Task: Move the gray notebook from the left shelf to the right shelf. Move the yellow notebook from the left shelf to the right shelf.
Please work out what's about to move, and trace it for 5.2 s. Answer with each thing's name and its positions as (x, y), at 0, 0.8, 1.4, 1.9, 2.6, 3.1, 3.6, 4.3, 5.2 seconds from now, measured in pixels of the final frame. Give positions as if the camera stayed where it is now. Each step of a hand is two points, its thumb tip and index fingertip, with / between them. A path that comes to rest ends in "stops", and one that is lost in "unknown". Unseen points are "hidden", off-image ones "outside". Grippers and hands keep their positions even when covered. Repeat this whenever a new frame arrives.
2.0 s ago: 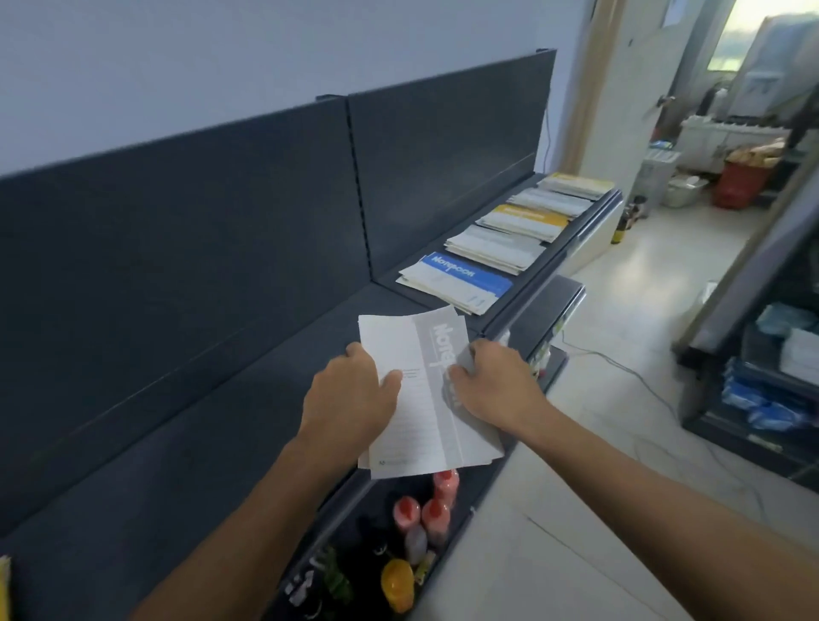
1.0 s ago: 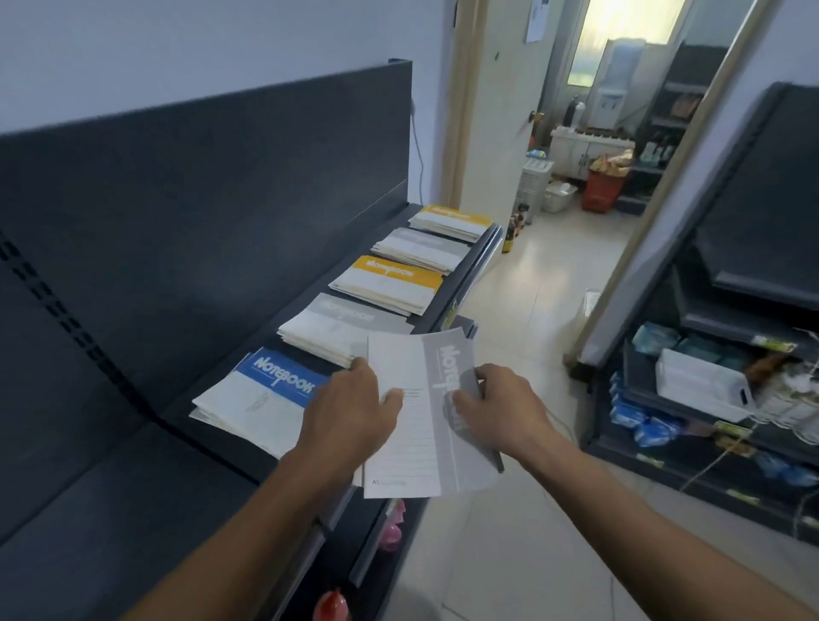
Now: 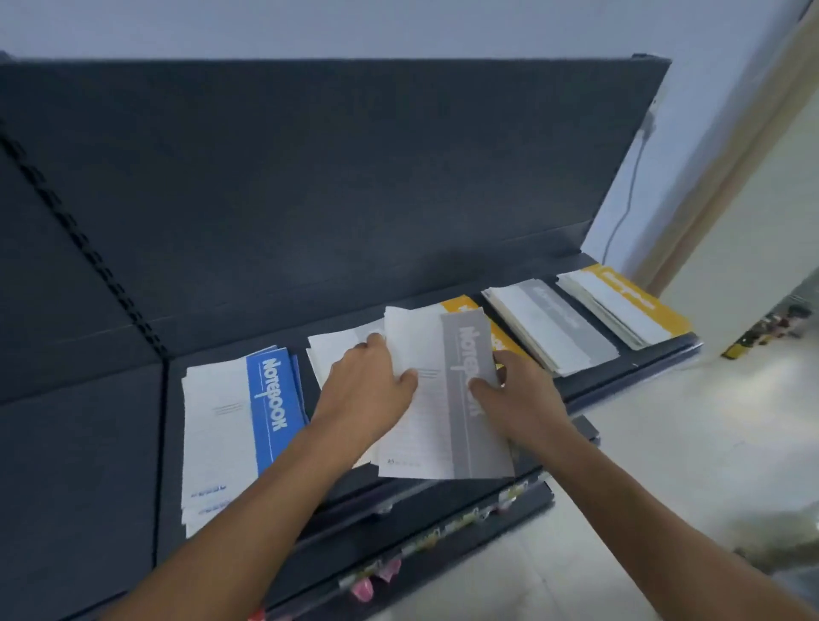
gray and white notebooks: (443, 393) (385, 375) (377, 375) (377, 375) (377, 375) (377, 375) hidden hidden hidden
left hand: (409, 363)/(382, 350) (352, 367)/(315, 362) (313, 363)/(291, 358) outside unknown
right hand: (476, 377)/(476, 365) (402, 361)/(417, 360) (358, 348)/(350, 335) (99, 477)/(89, 465) outside unknown

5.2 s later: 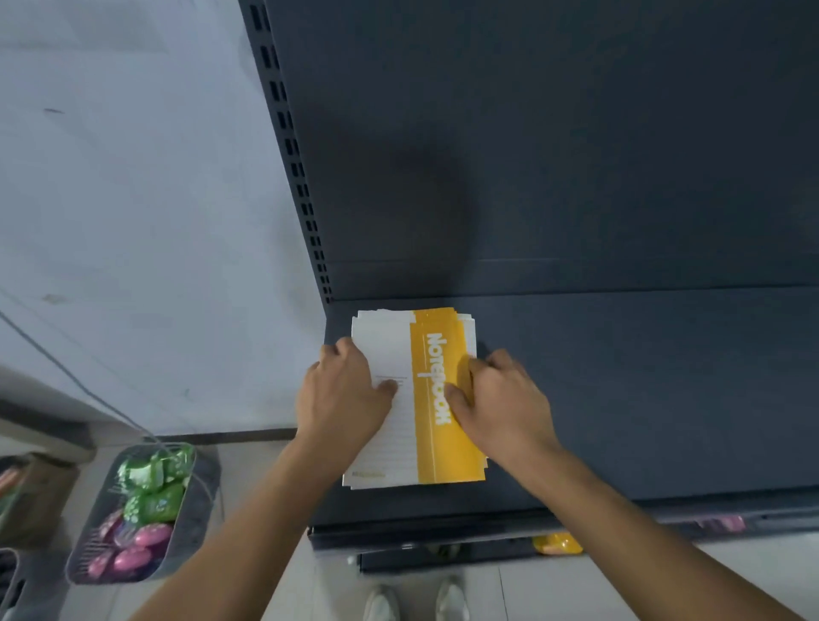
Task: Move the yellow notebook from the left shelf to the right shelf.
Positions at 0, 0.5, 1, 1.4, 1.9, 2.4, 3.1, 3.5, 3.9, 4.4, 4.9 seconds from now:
left hand: (390, 372)/(352, 350) (381, 376)/(346, 354) (353, 362)/(332, 364) (413, 341)/(410, 332) (690, 383)/(674, 335) outside outside outside outside outside outside
right hand: (448, 377)/(468, 376) (440, 381)/(464, 386) (418, 387)/(437, 385) (494, 360)/(501, 361) (792, 417)/(791, 423) outside outside outside outside outside outside

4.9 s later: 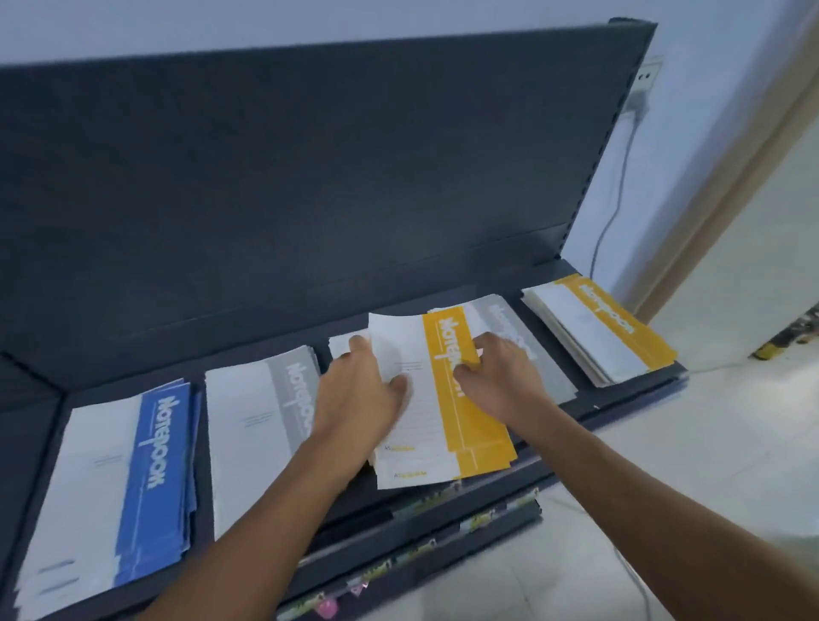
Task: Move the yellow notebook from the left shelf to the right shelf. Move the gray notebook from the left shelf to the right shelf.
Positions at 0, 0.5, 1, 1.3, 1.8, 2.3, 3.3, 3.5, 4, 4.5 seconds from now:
left hand: (400, 367)/(369, 351) (375, 368)/(345, 355) (366, 359)/(337, 346) (345, 368)/(318, 361) (110, 491)/(64, 491) outside unknown
right hand: (464, 363)/(474, 350) (426, 352)/(439, 350) (418, 342)/(424, 334) (396, 344)/(393, 332) (175, 434)/(174, 422) outside unknown

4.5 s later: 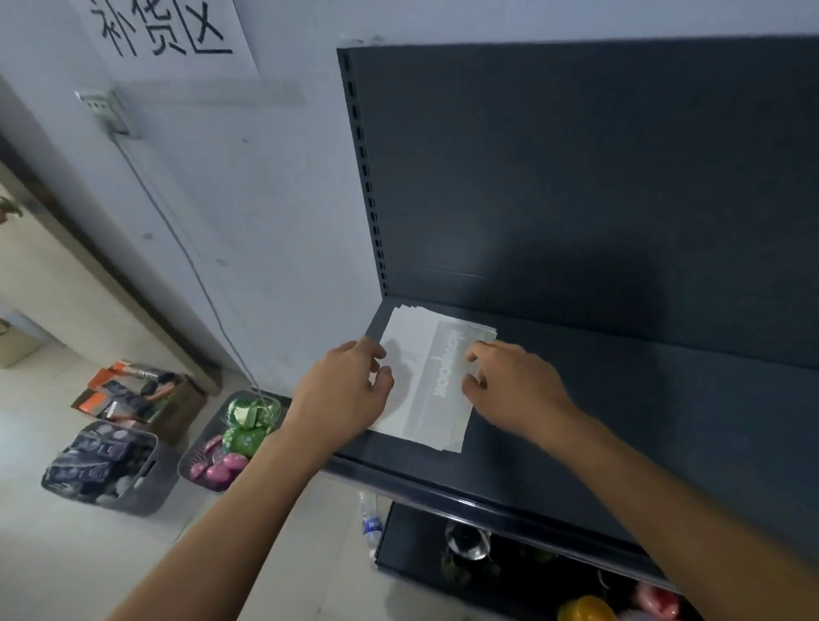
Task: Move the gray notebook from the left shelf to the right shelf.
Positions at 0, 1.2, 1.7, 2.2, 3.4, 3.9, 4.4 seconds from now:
left hand: (384, 364)/(381, 352) (393, 356)/(368, 349) (387, 358)/(364, 350) (377, 351)/(357, 343) (716, 434)/(685, 398) outside outside
right hand: (469, 372)/(473, 368) (430, 378)/(465, 374) (442, 377)/(465, 383) (421, 378)/(434, 373) (806, 503)/outside outside outside

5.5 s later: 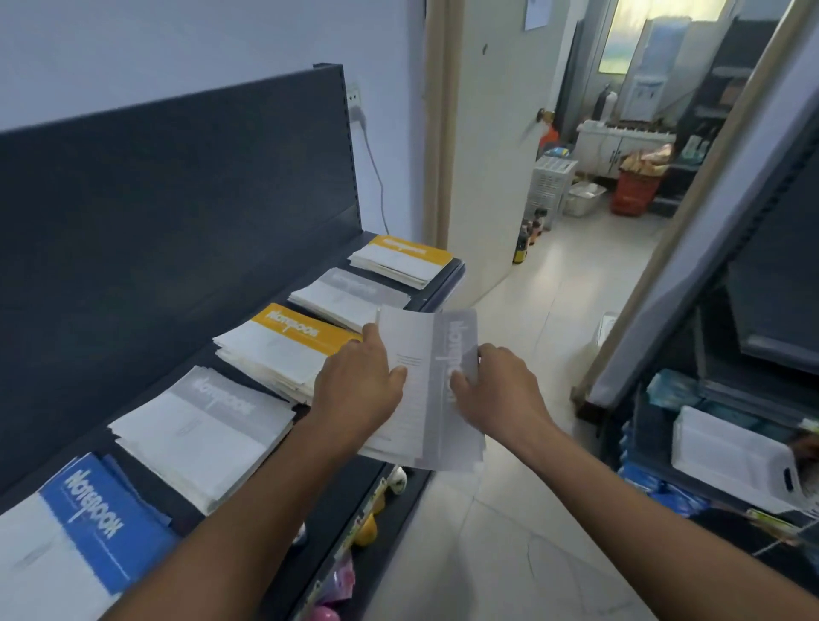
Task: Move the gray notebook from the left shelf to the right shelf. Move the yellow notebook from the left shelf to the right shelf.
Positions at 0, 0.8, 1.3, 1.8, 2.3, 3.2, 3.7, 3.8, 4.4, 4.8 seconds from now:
left hand: (403, 358)/(375, 330) (401, 254)/(375, 242) (340, 281)/(314, 278) (341, 291)/(317, 286) (316, 283)/(296, 287) outside unknown
right hand: (458, 365)/(471, 369) (440, 254)/(444, 254) (370, 260)/(367, 259) (363, 275)/(369, 269) (336, 277)/(324, 271) outside unknown

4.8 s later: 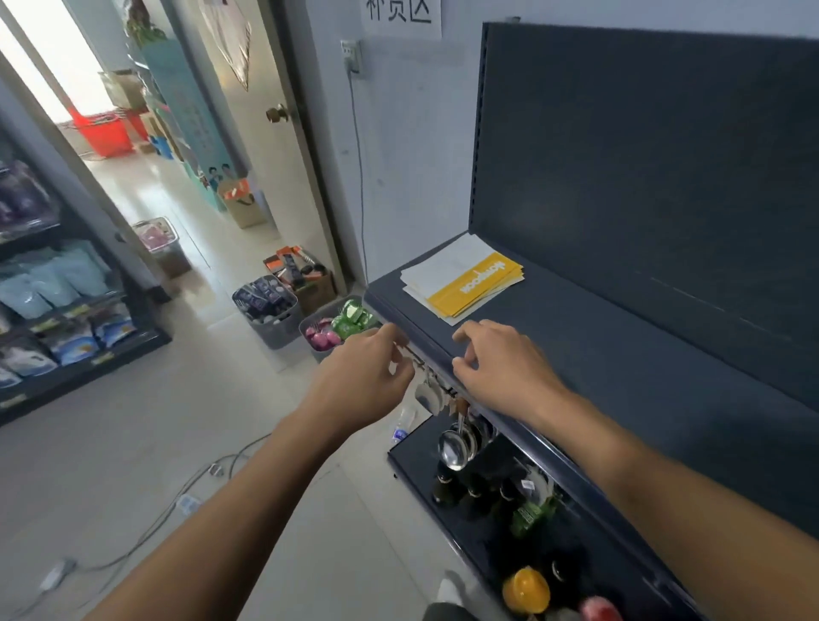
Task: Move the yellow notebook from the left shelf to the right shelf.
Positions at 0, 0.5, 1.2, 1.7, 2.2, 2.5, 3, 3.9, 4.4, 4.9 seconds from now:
left hand: (409, 354)/(408, 341) (413, 261)/(416, 255) (449, 248)/(451, 238) (451, 261)/(445, 247) (437, 260)/(431, 250) (429, 256)/(421, 244) (436, 253)/(439, 243) (592, 331)/(595, 310) outside outside
right hand: (454, 354)/(454, 338) (456, 277)/(457, 270) (483, 271)/(491, 271) (478, 284)/(483, 294) (462, 279)/(474, 289) (459, 278)/(470, 287) (465, 261)/(479, 278) (634, 384)/(646, 406) outside unknown

